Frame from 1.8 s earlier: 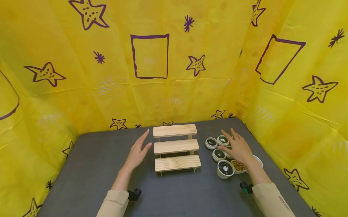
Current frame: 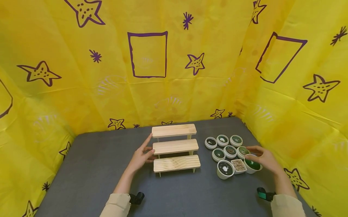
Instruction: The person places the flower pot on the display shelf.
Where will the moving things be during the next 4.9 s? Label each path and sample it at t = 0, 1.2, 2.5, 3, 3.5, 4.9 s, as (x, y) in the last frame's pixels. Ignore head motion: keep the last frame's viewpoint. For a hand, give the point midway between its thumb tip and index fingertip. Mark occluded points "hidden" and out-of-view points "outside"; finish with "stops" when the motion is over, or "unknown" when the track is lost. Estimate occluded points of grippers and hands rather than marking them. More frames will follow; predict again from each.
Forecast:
large round white pot with green filling: (252, 164) (252, 163) (252, 159) (248, 152) (234, 138) (192, 128)
right hand: (245, 153) (252, 162) (253, 159) (250, 150) (235, 137) (193, 126)

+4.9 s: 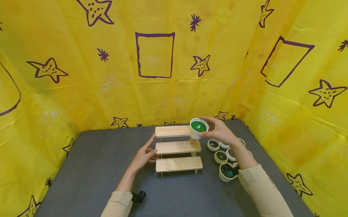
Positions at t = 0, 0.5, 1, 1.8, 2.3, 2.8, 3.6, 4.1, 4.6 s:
large round white pot with green filling: (198, 128) (184, 128) (175, 126) (165, 126) (163, 125) stops
right hand: (197, 127) (183, 125) (173, 124) (162, 124) (160, 123) (159, 123) (161, 123) (171, 122) (191, 124)

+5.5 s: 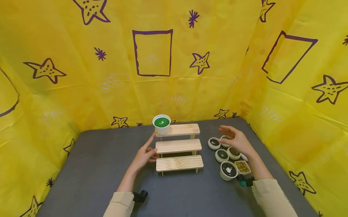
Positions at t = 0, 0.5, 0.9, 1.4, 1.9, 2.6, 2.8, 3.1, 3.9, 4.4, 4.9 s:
square white pot with pebbles: (243, 168) (243, 168) (243, 168) (243, 168) (243, 168) (242, 168) (242, 168) (241, 168) (242, 167) (245, 163) (241, 155)
right hand: (218, 133) (230, 140) (235, 151) (244, 159) (244, 165) (243, 168) (243, 168) (243, 168) (245, 167) (247, 164) (244, 155)

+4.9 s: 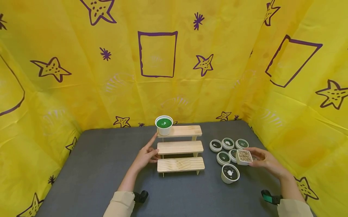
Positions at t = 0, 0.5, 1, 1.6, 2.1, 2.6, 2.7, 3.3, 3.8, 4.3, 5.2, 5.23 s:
square white pot with pebbles: (244, 157) (235, 149) (225, 141) (209, 133) (198, 128) (190, 127) (189, 127) (184, 126) (182, 126) stops
right hand: (247, 158) (238, 150) (227, 140) (209, 133) (199, 128) (191, 126) (190, 126) (184, 125) (182, 124) stops

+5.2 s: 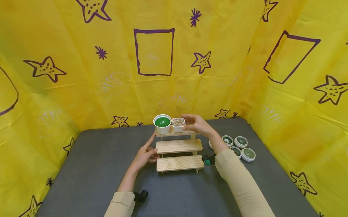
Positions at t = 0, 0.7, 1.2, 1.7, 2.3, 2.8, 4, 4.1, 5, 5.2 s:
large round white pot with black filling: (225, 174) (225, 174) (225, 174) (225, 174) (225, 174) (226, 171) (227, 171) (227, 171) (228, 168) (227, 165)
right hand: (179, 122) (189, 121) (207, 130) (221, 151) (231, 162) (233, 165) (231, 171) (231, 171) (231, 167) (231, 165)

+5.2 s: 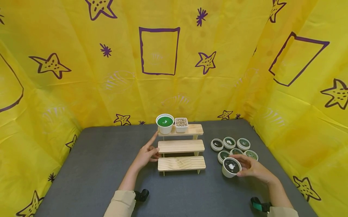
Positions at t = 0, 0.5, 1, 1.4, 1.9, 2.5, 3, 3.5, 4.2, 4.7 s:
large round white pot with black filling: (231, 168) (228, 160) (220, 146) (215, 137) (208, 128) (202, 122) (198, 123) stops
right hand: (233, 167) (230, 158) (223, 146) (216, 136) (209, 126) (202, 119) (198, 120) (197, 119) (203, 121) (214, 126)

